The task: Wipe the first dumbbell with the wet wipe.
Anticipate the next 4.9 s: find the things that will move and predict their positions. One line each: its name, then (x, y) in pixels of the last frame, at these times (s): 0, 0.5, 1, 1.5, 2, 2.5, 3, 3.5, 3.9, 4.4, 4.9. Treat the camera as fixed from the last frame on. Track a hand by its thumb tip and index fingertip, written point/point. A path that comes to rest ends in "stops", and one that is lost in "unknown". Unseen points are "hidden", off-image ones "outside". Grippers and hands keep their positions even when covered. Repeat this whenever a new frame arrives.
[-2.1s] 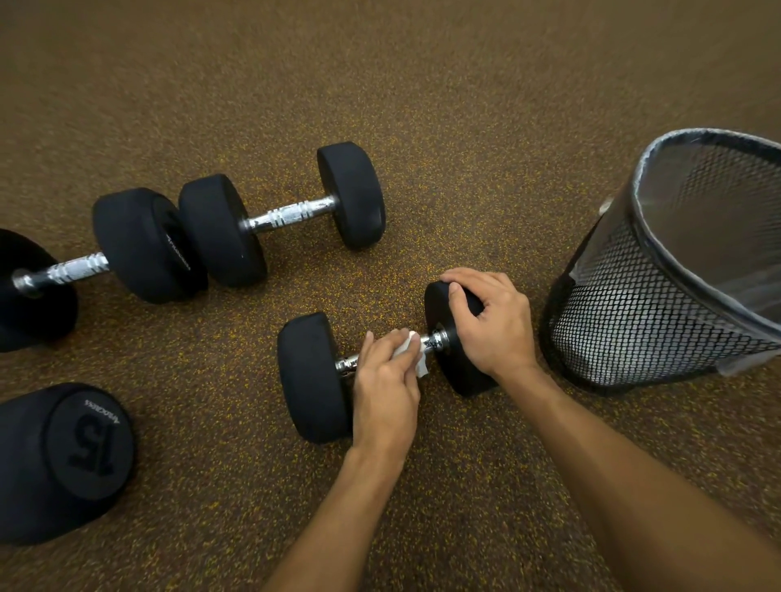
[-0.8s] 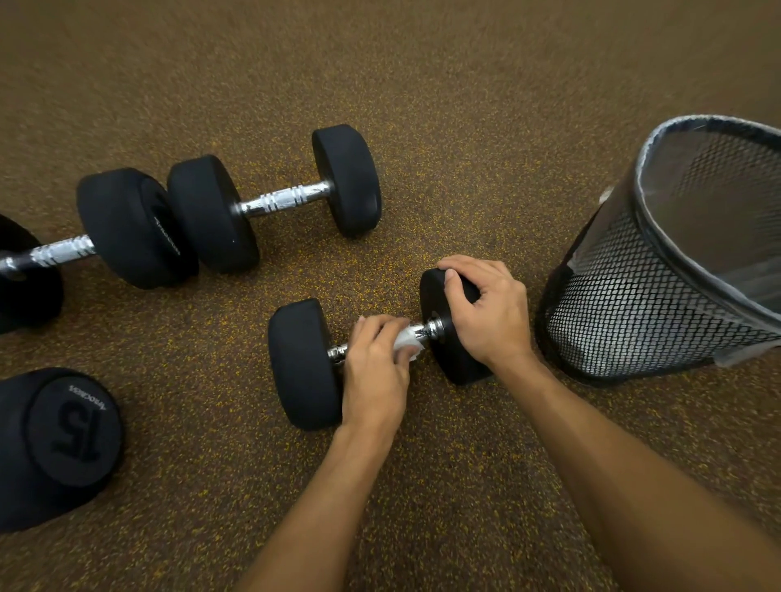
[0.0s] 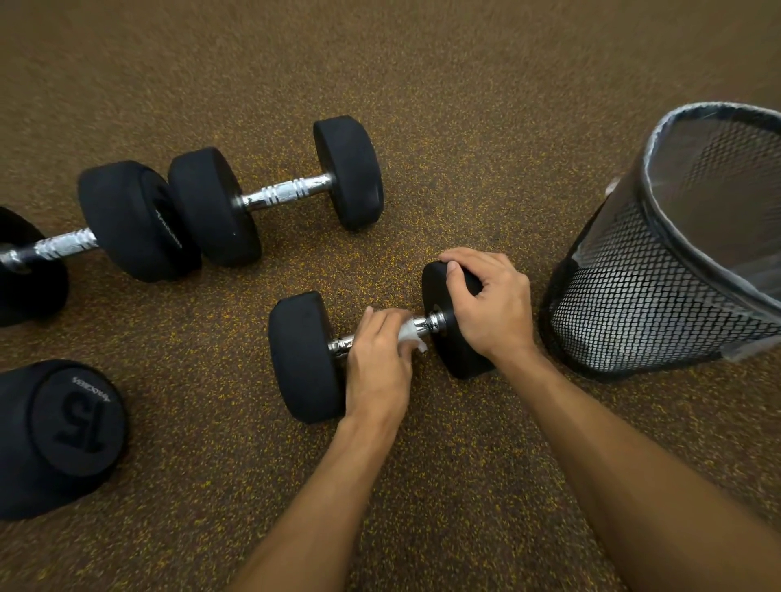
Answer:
white wet wipe: (410, 333) (409, 334) (408, 346) (422, 337) (435, 332) (435, 325) (438, 324) (437, 328) (422, 331) (436, 327) (436, 326)
left hand: (409, 345)/(407, 313) (401, 349)/(403, 313) (396, 356)/(407, 309) (410, 329)/(414, 311) (429, 324)/(427, 316) (435, 319)/(433, 310) (435, 323)/(437, 315) (434, 320)/(434, 316) (419, 326)/(420, 318) (435, 318)/(433, 310) (434, 315)/(431, 308)

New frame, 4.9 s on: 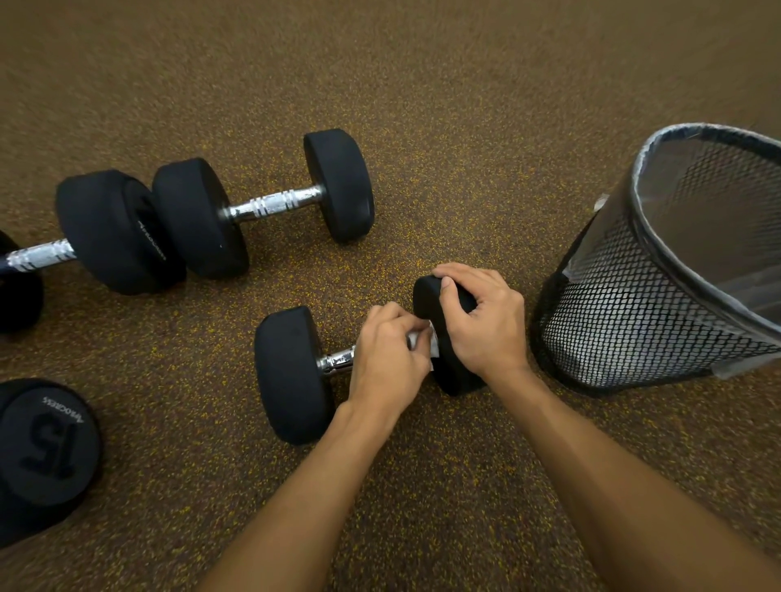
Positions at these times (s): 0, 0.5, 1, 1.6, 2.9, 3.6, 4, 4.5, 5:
left hand: (425, 330)/(422, 323) (428, 344)/(426, 342) (427, 336)/(424, 328) (422, 338)/(419, 331) (422, 319)/(422, 316) (418, 318)/(422, 320) stops

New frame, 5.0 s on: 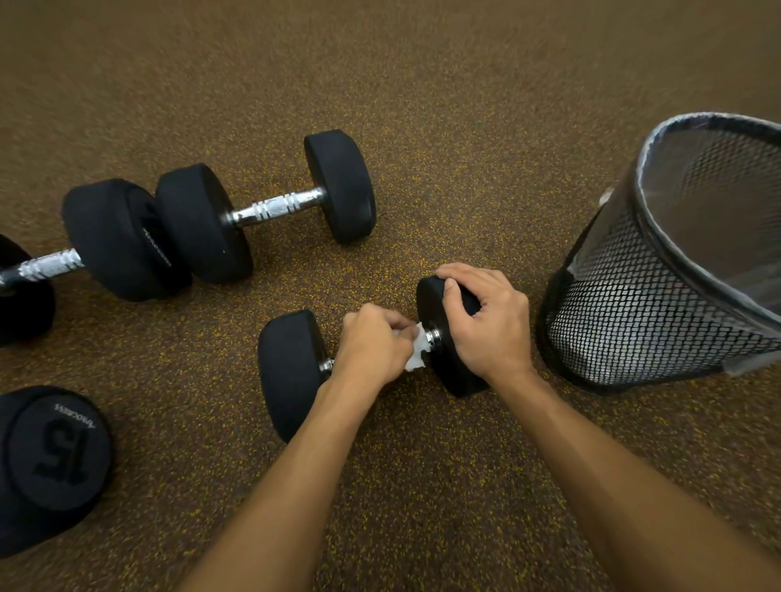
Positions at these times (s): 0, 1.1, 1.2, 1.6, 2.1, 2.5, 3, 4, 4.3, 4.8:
white wet wipe: (417, 348) (423, 339) (429, 335) (427, 344) (425, 344) (424, 344) (423, 343) (411, 351) (426, 348) (424, 345)
left hand: (418, 319)/(419, 321) (414, 318)/(415, 323) (418, 318)/(422, 322) (432, 346)/(427, 327) (424, 354)/(425, 343) (423, 356)/(422, 346) (423, 354)/(421, 343) (415, 351)/(408, 331) (430, 331)/(422, 310) (429, 352)/(422, 334)

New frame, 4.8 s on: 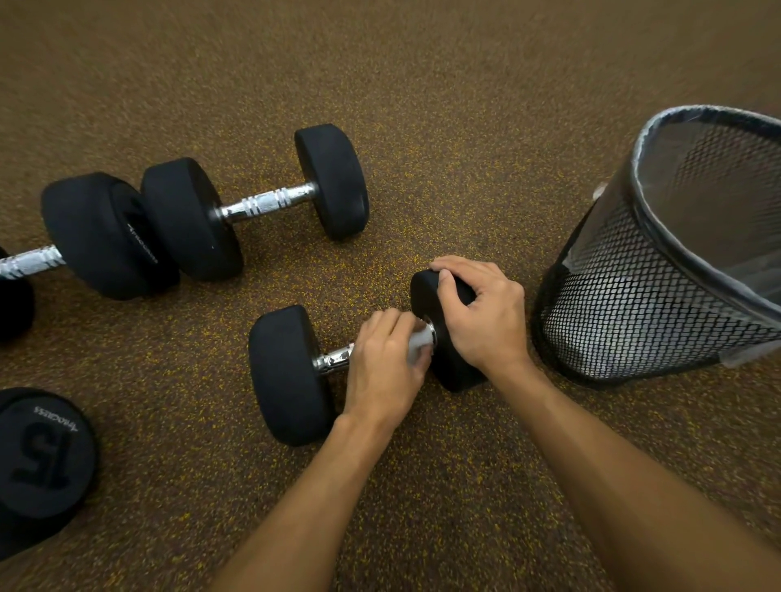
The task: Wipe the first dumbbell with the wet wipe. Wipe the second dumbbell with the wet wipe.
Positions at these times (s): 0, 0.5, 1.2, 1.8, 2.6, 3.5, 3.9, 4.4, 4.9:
white wet wipe: (420, 341) (409, 343) (395, 339) (257, 230) (191, 165) (230, 182) (229, 204) (231, 211) (236, 205)
left hand: (425, 347)/(418, 329) (413, 353)/(407, 332) (400, 314)/(403, 316) (246, 201)/(255, 212) (180, 140)/(183, 143) (167, 161)/(172, 151) (162, 159)/(181, 155) (162, 163)/(179, 155) (164, 165)/(179, 157)
right hand: (447, 271)/(435, 264) (450, 271)/(437, 263) (447, 271)/(433, 263) (435, 268)/(425, 262) (195, 143)/(202, 144) (236, 169)/(227, 163) (234, 191)/(221, 190) (223, 213)/(218, 206) (216, 198)/(216, 202)

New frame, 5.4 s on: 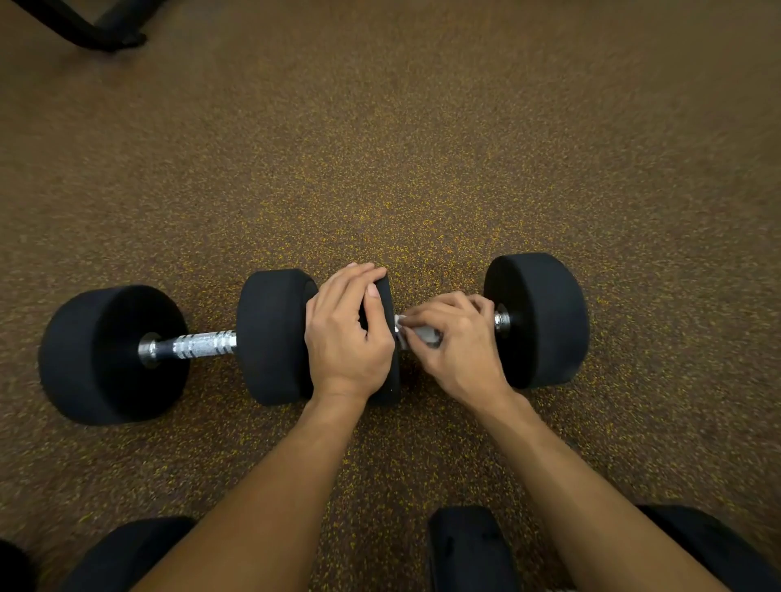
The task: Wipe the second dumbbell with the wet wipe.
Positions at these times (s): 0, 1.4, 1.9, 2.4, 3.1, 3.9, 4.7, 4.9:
right hand: (405, 328)/(403, 324) (406, 326)/(403, 318) (403, 317)/(400, 316) (402, 311)/(406, 330) (420, 317)/(415, 318) (406, 312)/(409, 332) stops

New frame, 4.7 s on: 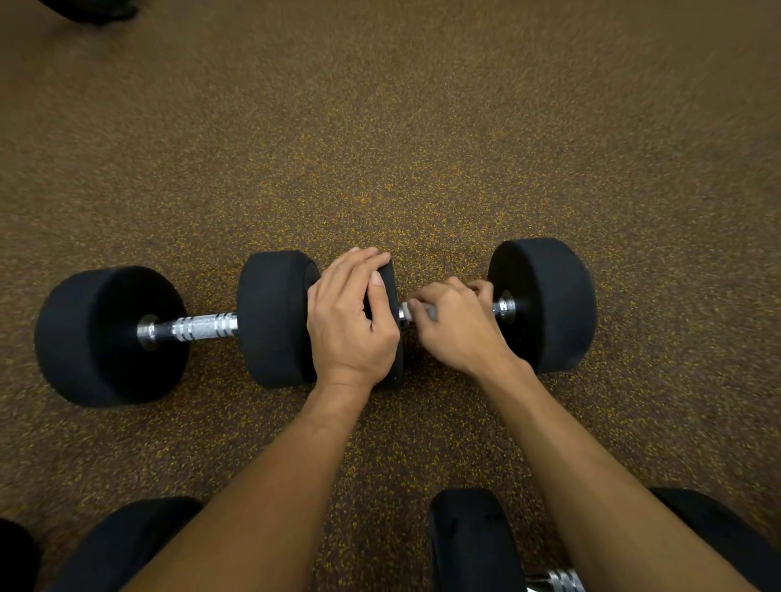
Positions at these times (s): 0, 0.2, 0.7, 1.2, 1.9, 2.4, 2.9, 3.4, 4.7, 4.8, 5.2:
white wet wipe: (423, 311) (424, 311) (426, 310) (426, 312) (410, 315) (405, 315) (417, 313) (407, 314) (417, 312) (428, 309) (429, 307)
right hand: (414, 298)/(413, 312) (409, 294)/(416, 317) (420, 296)/(418, 304) (413, 299)/(410, 301) (409, 309)/(403, 299) (409, 315)/(401, 299) (421, 314)/(420, 300) (418, 314)/(415, 304) (424, 314)/(417, 299) (437, 307)/(427, 297) (435, 301)/(425, 297)

